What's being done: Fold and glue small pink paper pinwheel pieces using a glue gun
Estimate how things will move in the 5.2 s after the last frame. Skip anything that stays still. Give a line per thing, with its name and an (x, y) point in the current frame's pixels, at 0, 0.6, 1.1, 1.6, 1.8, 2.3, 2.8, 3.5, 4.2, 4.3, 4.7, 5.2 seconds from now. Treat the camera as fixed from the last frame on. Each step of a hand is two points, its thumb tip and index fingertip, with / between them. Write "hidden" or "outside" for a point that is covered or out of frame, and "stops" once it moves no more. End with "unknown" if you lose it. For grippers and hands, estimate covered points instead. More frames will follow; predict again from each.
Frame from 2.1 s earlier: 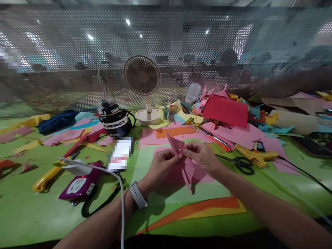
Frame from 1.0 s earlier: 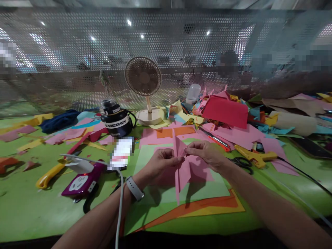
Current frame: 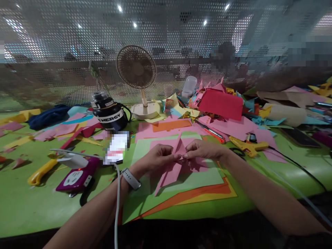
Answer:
folded pink paper piece: (175, 160) (176, 161) (175, 157) (174, 157) (174, 157) (178, 156) (175, 144) (174, 145) stops
left hand: (182, 157)/(169, 161) (183, 156)/(177, 161) (181, 151)/(177, 158) (181, 152)/(177, 157) (180, 151)/(176, 157) (179, 151)/(172, 160) (175, 146)/(172, 151) (174, 145)/(173, 149) (173, 145)/(169, 152) (175, 146)/(169, 153) stops
right hand: (182, 158)/(187, 162) (184, 158)/(186, 160) (182, 155)/(183, 157) (183, 157)/(182, 159) (184, 157)/(183, 158) (181, 150)/(186, 154) (178, 143)/(182, 147) (180, 148)/(175, 146) (182, 154)/(175, 154) (182, 155)/(175, 155) (176, 145)/(184, 153) (176, 147)/(183, 154)

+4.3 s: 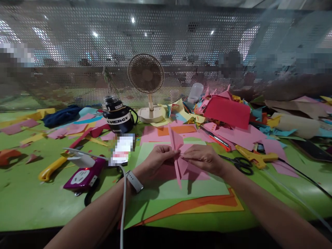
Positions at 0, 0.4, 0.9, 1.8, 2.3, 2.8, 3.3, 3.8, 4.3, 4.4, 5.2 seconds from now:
folded pink paper piece: (178, 154) (178, 151) (179, 153) (178, 152) (178, 159) (180, 160) (180, 152) (176, 156) (177, 140) stops
left hand: (181, 151)/(174, 159) (181, 149)/(176, 156) (181, 151)/(176, 158) (181, 151)/(176, 156) (182, 160)/(180, 164) (182, 159)/(179, 164) (179, 153)/(177, 154) (174, 148)/(174, 149) (178, 142)/(179, 142) (177, 142)/(176, 143) (179, 144)/(180, 146)
right hand: (187, 161)/(180, 161) (182, 151)/(189, 160) (181, 153)/(187, 160) (185, 152)/(188, 159) (183, 164)/(186, 164) (186, 162)/(188, 163) (185, 155)/(188, 157) (186, 146)/(192, 152) (180, 148)/(178, 159) (180, 155)/(181, 160) (185, 161)/(176, 158)

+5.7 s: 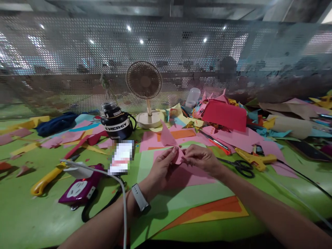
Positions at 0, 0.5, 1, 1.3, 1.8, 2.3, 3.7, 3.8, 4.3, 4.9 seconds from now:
right hand: (184, 162)/(182, 161) (185, 149)/(187, 155) (185, 151)/(190, 156) (184, 151)/(190, 156) (184, 151)/(190, 155) (184, 151)/(190, 155) (179, 155)/(181, 159) (179, 155)/(182, 159) (181, 157)/(182, 162) (179, 159)/(179, 163)

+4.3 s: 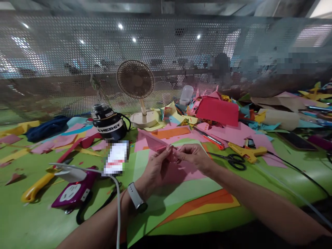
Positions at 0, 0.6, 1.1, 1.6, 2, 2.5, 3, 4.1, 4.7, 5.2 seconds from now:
folded pink paper piece: (162, 145) (160, 144) (172, 147) (178, 156) (172, 150) (167, 146) (169, 149) (170, 145) stops
left hand: (173, 148)/(173, 152) (172, 147)/(170, 149) (181, 156)/(181, 160) (182, 171)/(185, 173) (166, 159)/(167, 159) (166, 143)/(166, 145) (166, 145)/(166, 147) (172, 148)/(172, 153) (178, 155)/(177, 156) (176, 154)/(176, 156)
right hand: (174, 154)/(175, 159) (172, 156)/(173, 161) (176, 148)/(181, 151) (177, 153)/(182, 156) (183, 149)/(188, 153) (173, 155)/(178, 159) (184, 155)/(174, 145) (176, 155)/(180, 158) (177, 156)/(182, 160) (176, 156)/(183, 160)

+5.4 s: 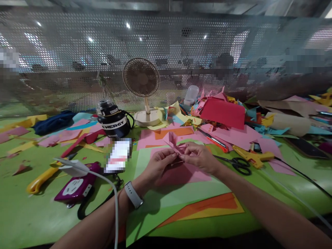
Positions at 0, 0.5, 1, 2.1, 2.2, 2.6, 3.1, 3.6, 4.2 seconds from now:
left hand: (180, 155)/(180, 156) (180, 155)/(180, 157) (180, 156)/(180, 157) (178, 152)/(178, 155) (177, 150)/(177, 154) (177, 149)/(177, 151) (175, 148)/(176, 149) (176, 150)/(173, 152) (175, 148)/(173, 152)
right hand: (180, 157)/(187, 161) (180, 157)/(187, 161) (180, 157)/(187, 161) (178, 156)/(182, 161) (179, 156)/(181, 158) (181, 155)/(180, 155) (177, 151)/(180, 156) (176, 152)/(177, 157) (181, 148)/(186, 159)

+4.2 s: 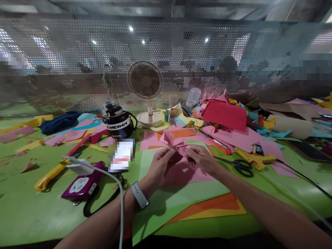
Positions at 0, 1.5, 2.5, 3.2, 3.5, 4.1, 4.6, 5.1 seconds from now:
folded pink paper piece: (174, 143) (177, 145) (167, 165) (176, 154) stops
left hand: (178, 149)/(176, 153) (174, 149)/(173, 139) (182, 167)/(182, 158) (172, 152)/(168, 155) (170, 152)/(167, 156) (159, 145)/(162, 142) (162, 153)/(167, 151) (162, 154)/(165, 153)
right hand: (183, 149)/(188, 159) (186, 145)/(189, 150) (179, 162)/(174, 157) (184, 146)/(186, 148) (184, 148)/(188, 150) (215, 125)/(212, 126) (237, 147)/(236, 150) (274, 169)/(258, 159)

